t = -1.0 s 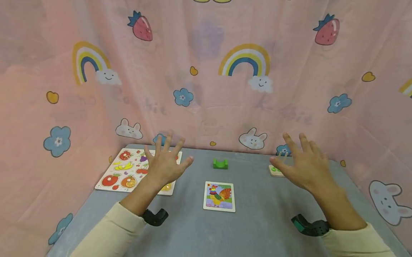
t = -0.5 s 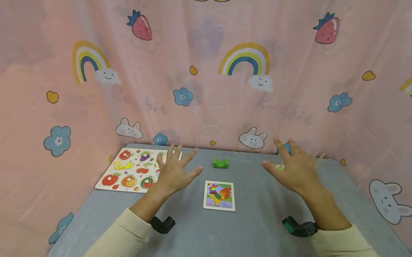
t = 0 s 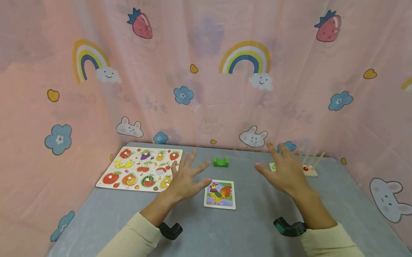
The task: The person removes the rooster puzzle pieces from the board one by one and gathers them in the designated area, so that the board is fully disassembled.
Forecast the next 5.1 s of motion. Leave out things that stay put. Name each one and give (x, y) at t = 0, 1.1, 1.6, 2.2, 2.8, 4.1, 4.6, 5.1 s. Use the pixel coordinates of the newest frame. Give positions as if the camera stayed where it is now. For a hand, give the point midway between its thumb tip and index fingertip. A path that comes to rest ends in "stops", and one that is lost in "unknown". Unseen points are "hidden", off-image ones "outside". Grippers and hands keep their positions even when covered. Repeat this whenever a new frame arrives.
left hand: (216, 170) (224, 190) (224, 194) stops
right hand: (267, 152) (249, 162) (237, 166) (225, 171) (218, 180) (217, 184) (217, 183) (222, 176)

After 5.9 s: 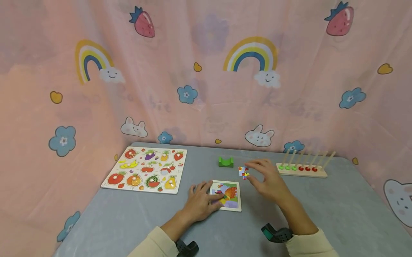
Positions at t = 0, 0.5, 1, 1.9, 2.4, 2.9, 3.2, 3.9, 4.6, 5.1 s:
jigsaw piece with red and yellow rooster head: (244, 172) (259, 172) (263, 178) (263, 186) stops
right hand: (251, 170) (267, 170) (271, 177) (269, 185) (270, 182) (267, 170) (260, 165) (240, 165) (233, 175) (229, 185)

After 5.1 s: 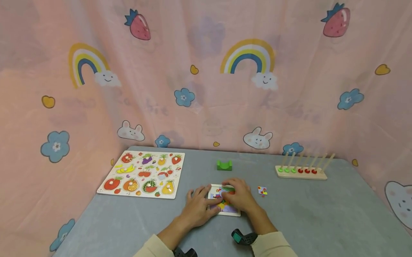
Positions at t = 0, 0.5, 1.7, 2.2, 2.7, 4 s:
light blue jigsaw piece: (221, 191) (221, 191) (222, 191) (223, 191) (222, 191) (259, 177)
right hand: (228, 188) (227, 191) (227, 190) (230, 188) (228, 189) (267, 177)

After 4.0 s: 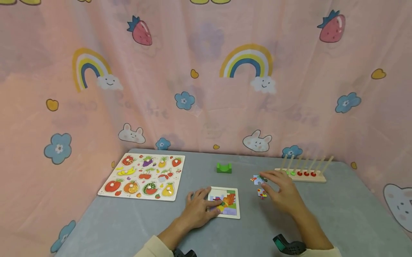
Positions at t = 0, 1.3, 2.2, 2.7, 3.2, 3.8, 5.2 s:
light blue jigsaw piece: (257, 179) (279, 193) stops
right hand: (265, 179) (287, 191) (286, 179) (269, 169) (249, 172) (237, 183) (234, 193)

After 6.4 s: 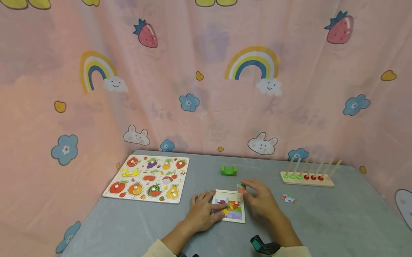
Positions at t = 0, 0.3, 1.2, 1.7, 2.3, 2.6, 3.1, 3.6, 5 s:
green and orange jigsaw piece: (241, 189) (251, 185) (292, 185) (306, 190) (312, 199) stops
right hand: (248, 187) (257, 183) (298, 182) (310, 187) (316, 197) (317, 199) (317, 192) (307, 182) (255, 178)

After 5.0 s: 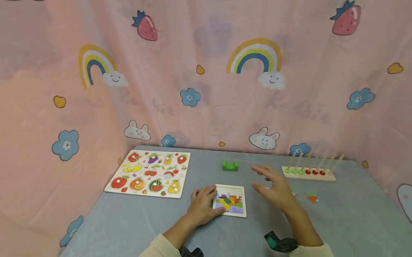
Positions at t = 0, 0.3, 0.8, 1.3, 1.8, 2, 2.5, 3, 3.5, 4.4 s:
purple and green jigsaw piece: (222, 198) (222, 198) (222, 198) (222, 198) (222, 197) (221, 196) (222, 196) (222, 196) (226, 192) (259, 191)
right hand: (257, 174) (246, 175) (233, 183) (229, 192) (230, 196) (231, 196) (231, 196) (227, 196) (230, 192) (264, 191)

